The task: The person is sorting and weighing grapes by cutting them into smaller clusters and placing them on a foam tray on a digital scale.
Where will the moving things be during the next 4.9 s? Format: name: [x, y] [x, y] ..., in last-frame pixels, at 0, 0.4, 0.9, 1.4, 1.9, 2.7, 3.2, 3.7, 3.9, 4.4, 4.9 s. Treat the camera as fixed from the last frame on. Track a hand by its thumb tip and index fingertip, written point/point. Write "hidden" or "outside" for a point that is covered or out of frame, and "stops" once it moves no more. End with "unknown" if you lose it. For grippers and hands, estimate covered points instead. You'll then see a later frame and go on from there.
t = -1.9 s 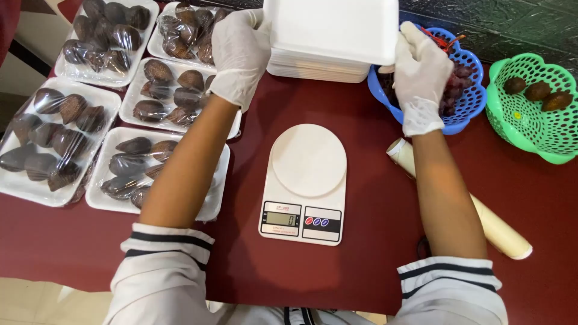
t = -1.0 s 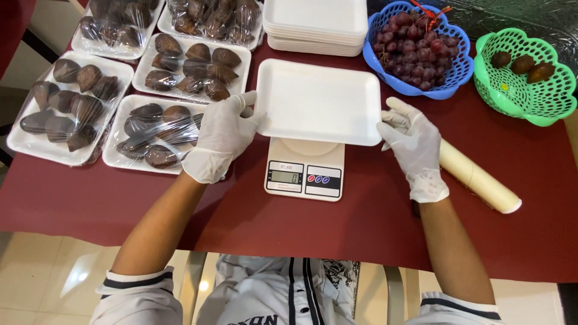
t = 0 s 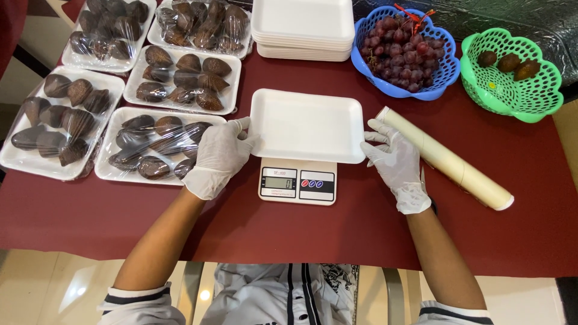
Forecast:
black-handled scissors: [420, 195] [420, 195] [420, 195] [420, 195] [420, 195] [420, 195] [419, 192] [426, 186] [428, 178] [455, 101] [455, 50]
left hand: [257, 141]/[249, 122] [257, 136]/[247, 122] [257, 135]/[244, 121] [262, 110]/[248, 93] [305, 93]/[297, 76] [329, 86]/[313, 82] [326, 87]/[312, 77] [327, 85]/[308, 89] [332, 79]/[311, 83] [366, 54]/[357, 58] [370, 58]/[353, 42]
right hand: [360, 145]/[372, 124] [359, 144]/[371, 125] [368, 140]/[374, 125] [399, 138]/[403, 123] [416, 127]/[418, 111] [415, 208]/[432, 194] [419, 211]/[427, 195] [429, 209]/[424, 188] [428, 201]/[416, 180] [444, 123]/[434, 108] [444, 76]/[434, 65]

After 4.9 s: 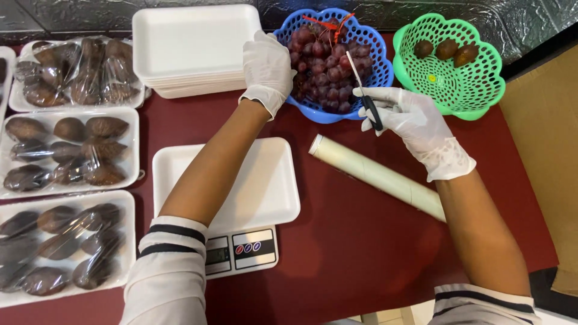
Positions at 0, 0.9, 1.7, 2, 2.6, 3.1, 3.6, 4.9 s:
white foam tray: [197, 42] [189, 44] [192, 42] [186, 28] [191, 37] stops
black-handled scissors: [365, 96] [364, 94] [359, 91] [346, 83] [321, 73] [318, 71] [316, 71] [315, 75]
left hand: [297, 72]/[274, 57] [292, 66]/[272, 34] [287, 55]/[278, 51] [290, 58]/[278, 57] [295, 72]/[285, 68] [293, 75]/[290, 66] [292, 74]/[288, 66] [287, 65]/[279, 70]
right hand: [366, 111]/[355, 94] [366, 108]/[356, 93] [363, 106]/[352, 90] [347, 92]/[339, 91] [321, 82]/[330, 90] [343, 91]/[320, 86] [318, 77]/[315, 87] [310, 85]/[316, 89]

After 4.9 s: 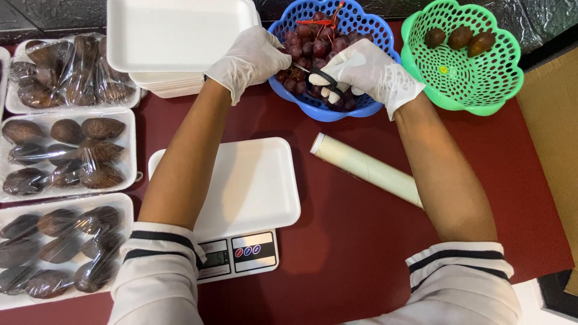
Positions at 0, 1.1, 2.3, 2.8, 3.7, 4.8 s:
black-handled scissors: [315, 74] [312, 72] [308, 71] [309, 71] [337, 205] [332, 211]
left hand: [288, 61]/[279, 67] [302, 91]/[281, 69] [293, 86]/[281, 69] stops
right hand: [311, 84]/[317, 89] [306, 80]/[312, 83] [299, 78]/[318, 85] [308, 82]/[320, 87] [341, 221]/[354, 225] [317, 95]/[314, 78]

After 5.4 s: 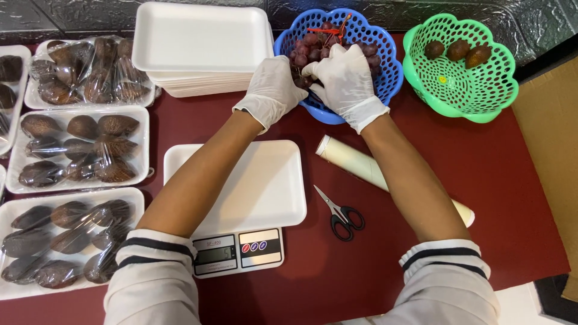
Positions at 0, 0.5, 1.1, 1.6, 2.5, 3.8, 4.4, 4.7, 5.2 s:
small cluster of red grapes: hidden [296, 63] [258, 94] [243, 146] [239, 164] [237, 167] [245, 168] stops
left hand: [299, 92]/[288, 76] [303, 71]/[293, 70] [265, 91]/[264, 76] [249, 162]/[250, 129] [238, 166]/[237, 144] [227, 171]/[225, 140] [244, 152]/[235, 130] [274, 108]/[252, 122] [308, 86]/[288, 62]
right hand: [310, 85]/[307, 74] [307, 80]/[304, 64] [273, 105]/[270, 78] [253, 152]/[252, 122] [244, 180]/[239, 153] [246, 183]/[242, 158] [300, 135]/[291, 119] [342, 119]/[335, 101] [322, 89]/[320, 65]

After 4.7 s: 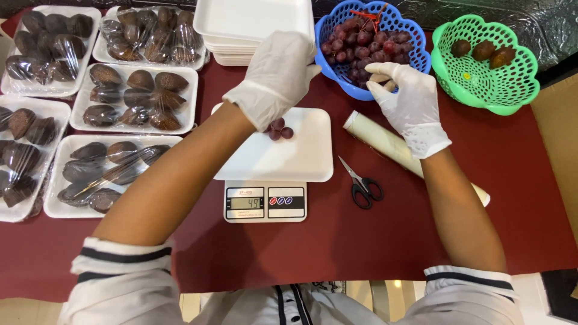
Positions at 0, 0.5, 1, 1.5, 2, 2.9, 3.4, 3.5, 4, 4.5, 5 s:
black-handled scissors: [359, 181] [359, 181] [359, 181] [359, 181] [359, 180] [366, 188] [388, 128] [396, 100] [357, 55] [350, 53] [351, 53]
left hand: [315, 67]/[296, 74] [339, 65]/[324, 41] [342, 63]/[328, 39] [333, 50]/[328, 41] [337, 47]/[333, 38] [333, 45]/[336, 26] [329, 42]/[333, 29] stops
right hand: [372, 86]/[368, 67] [353, 66]/[354, 43] [356, 66]/[356, 47] [357, 154]/[367, 143] [358, 189]/[370, 178] [375, 200]/[371, 180] [392, 135]/[382, 125] [397, 108]/[386, 95] [358, 39]/[354, 59] [352, 35]/[344, 57] [352, 40]/[349, 55]

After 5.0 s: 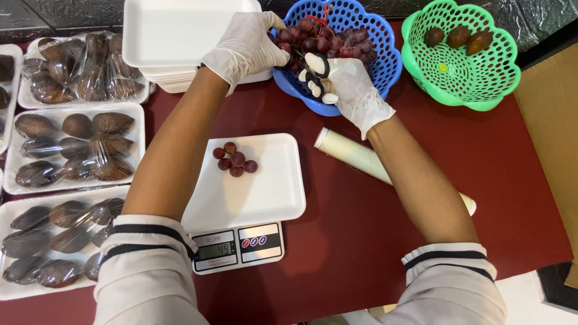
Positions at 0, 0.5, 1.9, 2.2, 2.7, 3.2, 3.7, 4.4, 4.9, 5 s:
black-handled scissors: [309, 69] [310, 71] [313, 68] [315, 75] [339, 117] [313, 71] [310, 68] [307, 68] [335, 124] [341, 151]
right hand: [305, 58]/[305, 73] [304, 62]/[302, 78] [308, 58]/[306, 78] [308, 76]/[309, 91] [363, 131]/[342, 137] [315, 55]/[312, 77] [314, 54]/[305, 74] [310, 58]/[299, 75] [330, 131]/[335, 134] [347, 153]/[339, 157]

